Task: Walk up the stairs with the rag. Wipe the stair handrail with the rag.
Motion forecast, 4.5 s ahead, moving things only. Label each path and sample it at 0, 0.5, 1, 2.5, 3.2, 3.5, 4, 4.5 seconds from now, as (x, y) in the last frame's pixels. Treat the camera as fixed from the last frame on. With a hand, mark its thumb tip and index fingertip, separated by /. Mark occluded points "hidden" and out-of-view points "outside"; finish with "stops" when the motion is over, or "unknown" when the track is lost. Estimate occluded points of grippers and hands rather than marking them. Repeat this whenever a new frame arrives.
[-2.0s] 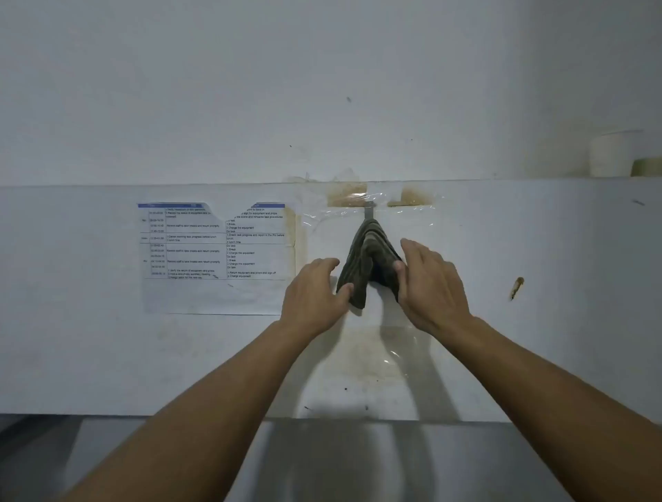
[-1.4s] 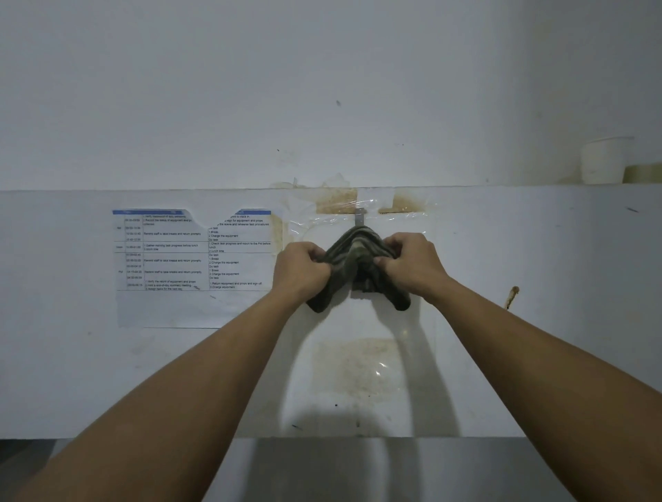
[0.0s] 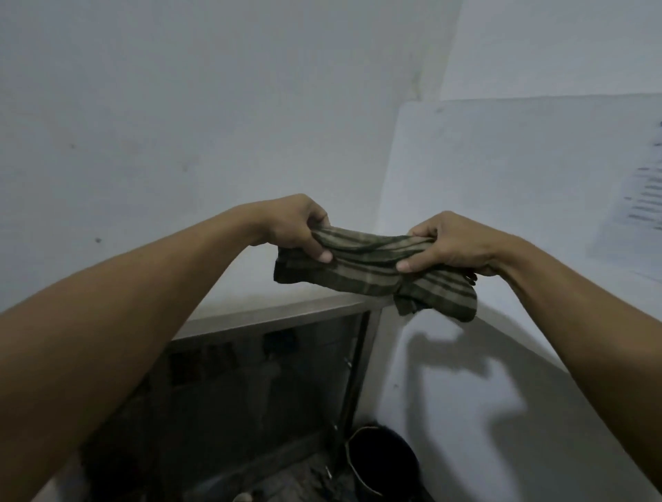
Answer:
green striped rag: (372, 265) (140, 271) outside hidden hidden hidden hidden hidden
left hand: (329, 259)/(326, 247) (84, 273)/(78, 261) outside unknown
right hand: (399, 271)/(407, 267) (176, 256)/(184, 252) outside unknown

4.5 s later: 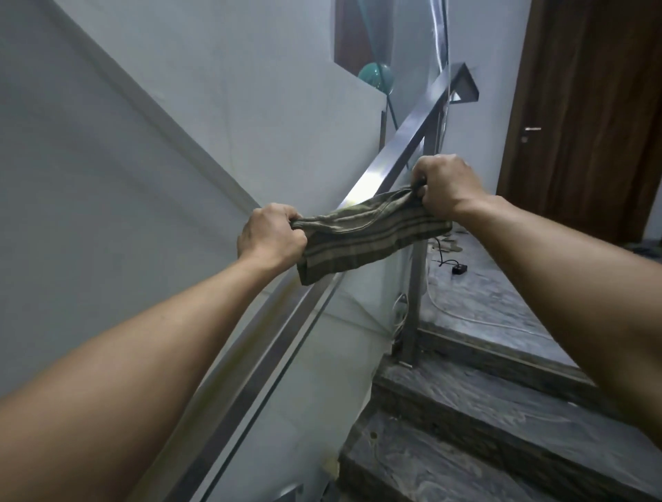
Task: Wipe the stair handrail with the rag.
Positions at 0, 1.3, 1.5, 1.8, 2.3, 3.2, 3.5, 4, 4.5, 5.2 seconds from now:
green striped rag: (367, 233) (392, 160) (384, 170) (361, 204) (300, 288) outside hidden hidden hidden hidden
left hand: (293, 231)/(307, 226) (393, 173)/(378, 154) (383, 187)/(366, 165) (362, 219)/(339, 193) (304, 315)/(258, 290) outside unknown
right hand: (426, 189)/(414, 183) (414, 139)/(388, 134) (404, 150)/(379, 148) (376, 187)/(350, 171) (328, 291)/(293, 255) outside unknown

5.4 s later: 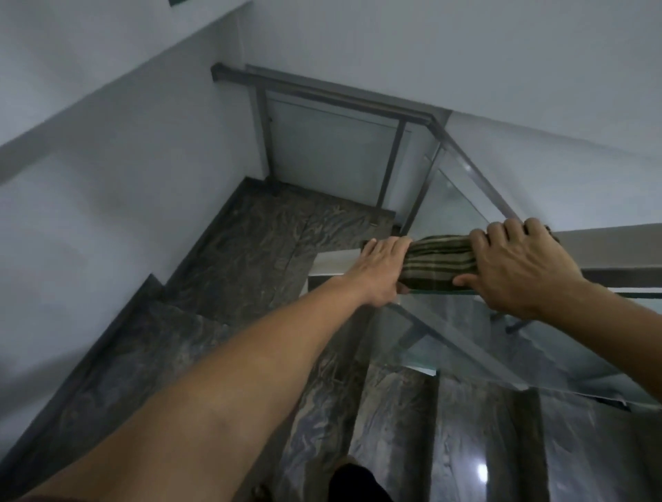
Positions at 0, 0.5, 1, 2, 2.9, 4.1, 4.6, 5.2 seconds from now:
green striped rag: (437, 263) (390, 265) (363, 259) (334, 272) (313, 295) (330, 276) (343, 279) (373, 288)
left hand: (405, 288)/(411, 238) (363, 286)/(374, 233) (330, 278)/(360, 237) (311, 290)/(343, 273) (321, 281)/(329, 287) (348, 279)/(360, 279) (352, 279)/(364, 302) (380, 284)/(391, 309)
right hand: (449, 269)/(478, 241) (404, 268)/(435, 238) (381, 251)/(418, 229) (318, 261)/(345, 269) (312, 303)/(305, 312) (320, 267)/(322, 283) (331, 267)/(326, 289) (360, 274)/(360, 292)

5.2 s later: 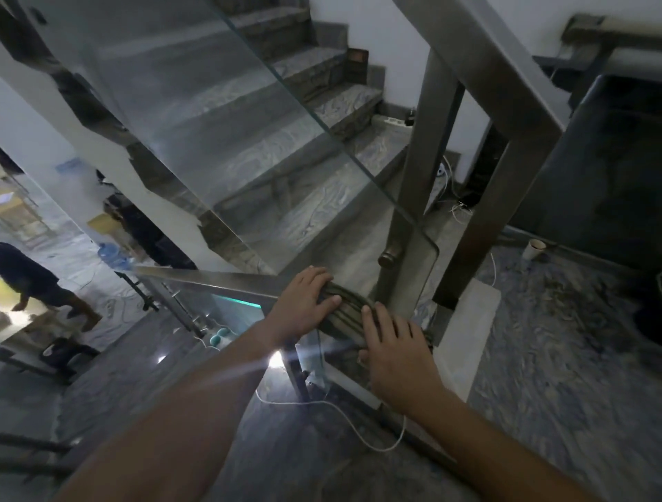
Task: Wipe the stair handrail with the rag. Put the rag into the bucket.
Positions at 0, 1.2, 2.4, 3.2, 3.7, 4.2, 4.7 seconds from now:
green striped rag: (348, 314) outside outside outside outside outside outside
left hand: (341, 296)/(329, 277) outside/(525, 473) outside outside outside outside outside
right hand: (362, 351)/(372, 314) outside/(613, 476) outside outside outside outside outside

